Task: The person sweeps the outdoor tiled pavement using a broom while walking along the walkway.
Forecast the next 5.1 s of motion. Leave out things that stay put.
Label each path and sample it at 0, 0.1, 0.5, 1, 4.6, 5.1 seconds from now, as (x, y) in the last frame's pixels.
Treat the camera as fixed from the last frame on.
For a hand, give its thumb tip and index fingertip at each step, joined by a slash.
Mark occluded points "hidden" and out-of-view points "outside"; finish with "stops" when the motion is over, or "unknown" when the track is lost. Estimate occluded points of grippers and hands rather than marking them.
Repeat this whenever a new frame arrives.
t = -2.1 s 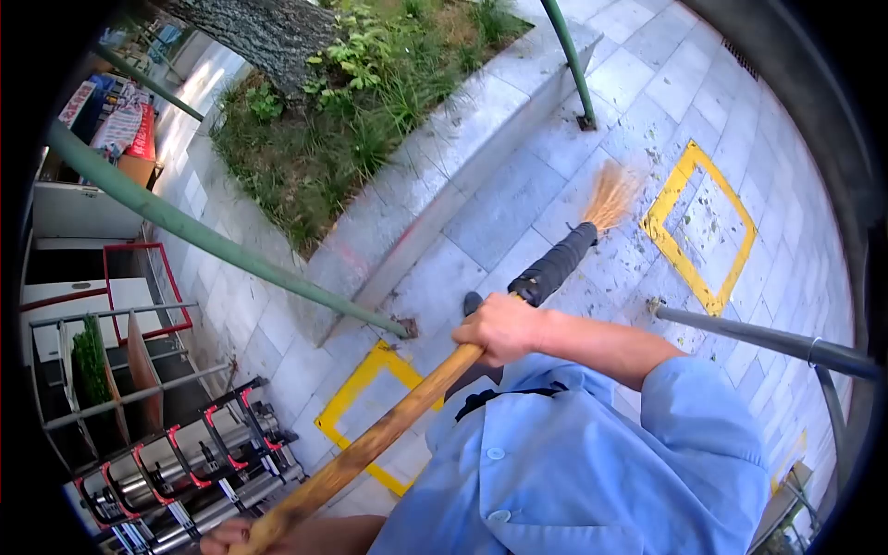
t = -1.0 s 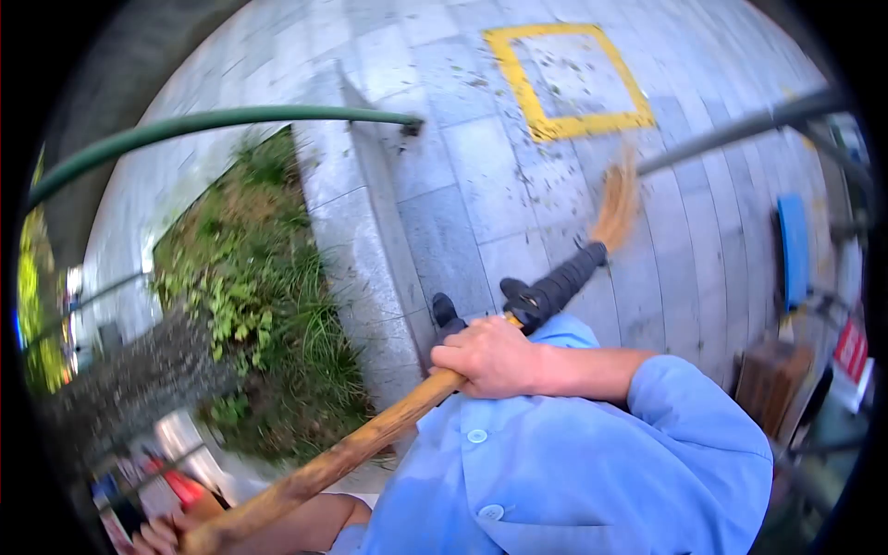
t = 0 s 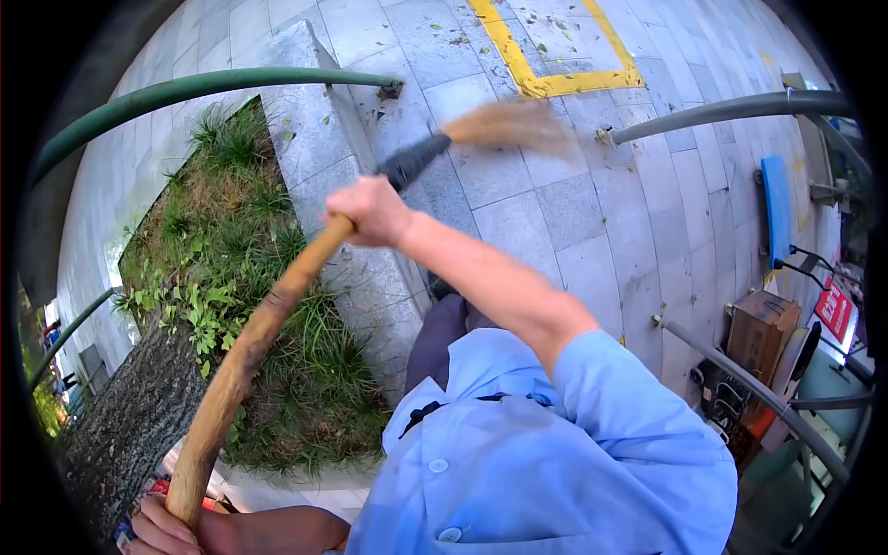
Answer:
straw broom with wooden handle: (340, 230) (317, 222) (315, 301) (451, 377) hidden hidden
right hand: (328, 229)/(347, 225) (310, 224)/(322, 219) (331, 290)/(334, 281) (435, 370)/(442, 358) unknown

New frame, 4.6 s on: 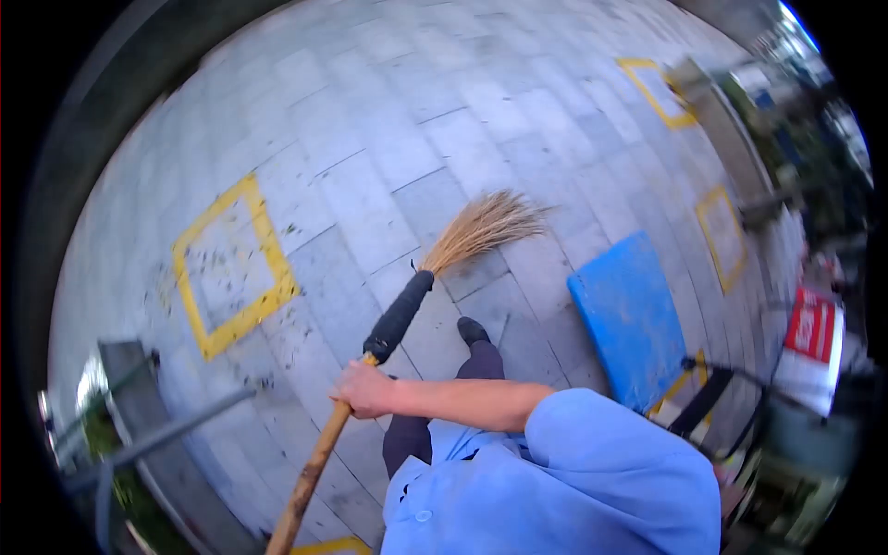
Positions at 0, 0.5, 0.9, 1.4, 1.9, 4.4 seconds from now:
straw broom with wooden handle: hidden hidden hidden (405, 228) (326, 262) hidden

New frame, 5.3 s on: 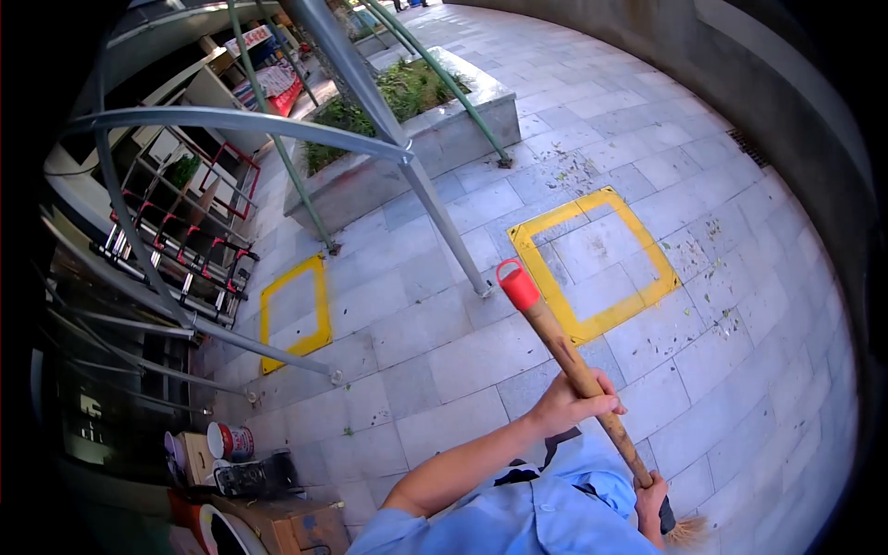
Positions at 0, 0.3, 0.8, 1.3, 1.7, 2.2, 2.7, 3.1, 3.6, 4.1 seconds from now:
straw broom with wooden handle: (627, 451) (616, 388) (635, 206) (607, 264) (575, 140) (664, 187) (733, 272) (697, 160) (733, 177) (776, 201)
left hand: (610, 402)/(609, 400) (590, 320)/(591, 322) (562, 197)/(547, 205) (544, 166)/(545, 168) (525, 81)/(525, 88) (549, 90)/(548, 100) (713, 189)/(713, 191) (714, 132)/(703, 139) (665, 92)/(662, 98) (759, 134)/(758, 137)
right hand: (637, 482)/(642, 485) (622, 417)/(626, 418) (611, 218)/(619, 222) (615, 324)/(620, 322) (566, 179)/(576, 181) (654, 219)/(656, 215) (716, 320)/(719, 323) (667, 179)/(666, 177) (722, 209)/(722, 205) (772, 252)/(772, 250)

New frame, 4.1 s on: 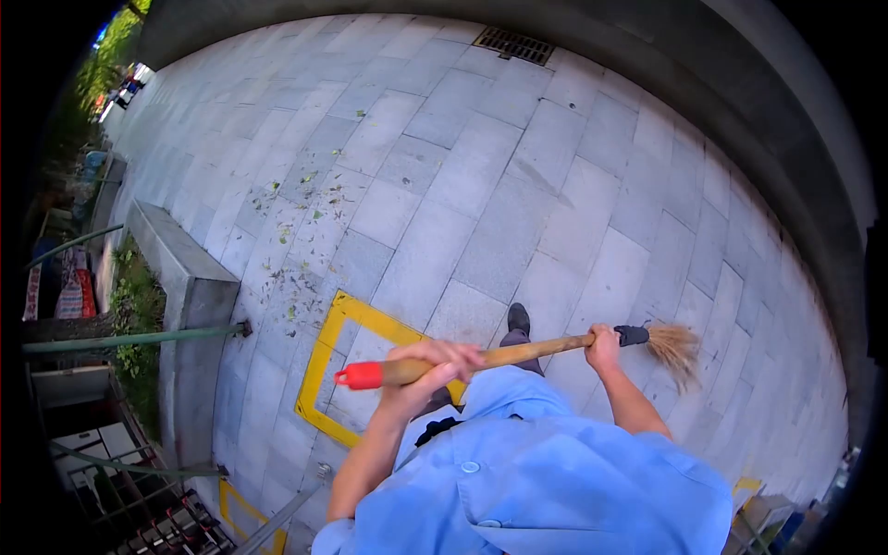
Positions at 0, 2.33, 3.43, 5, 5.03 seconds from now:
straw broom with wooden handle: (569, 343) (597, 204) (459, 128) (240, 170) (240, 170)
left hand: (453, 374)/(454, 383) (775, 62)/(761, 61) (617, 14)/(609, 16) (203, 94)/(242, 78) unknown
right hand: (589, 341)/(589, 337) (595, 224)/(592, 229) (422, 213)/(415, 215) (264, 175)/(262, 182) unknown

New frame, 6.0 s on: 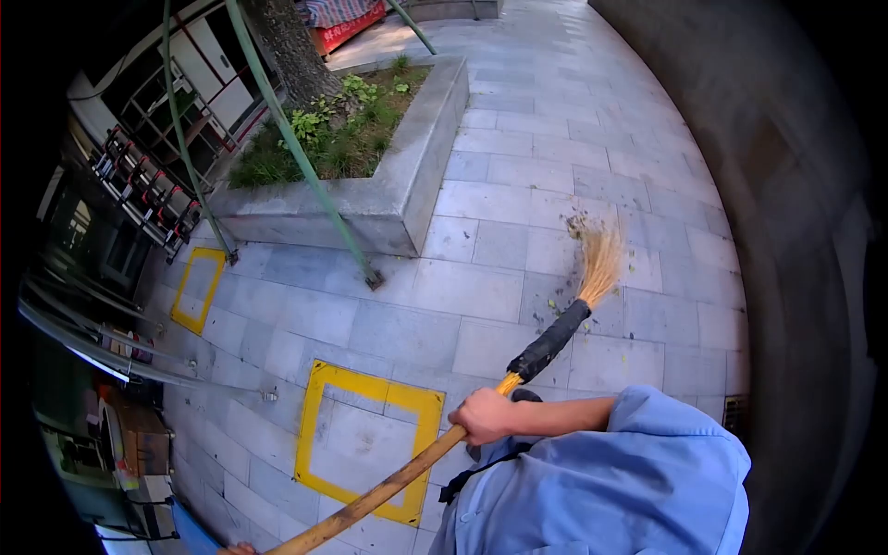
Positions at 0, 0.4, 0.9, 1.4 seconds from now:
straw broom with wooden handle: (516, 407) (516, 395) (440, 236) (413, 186)

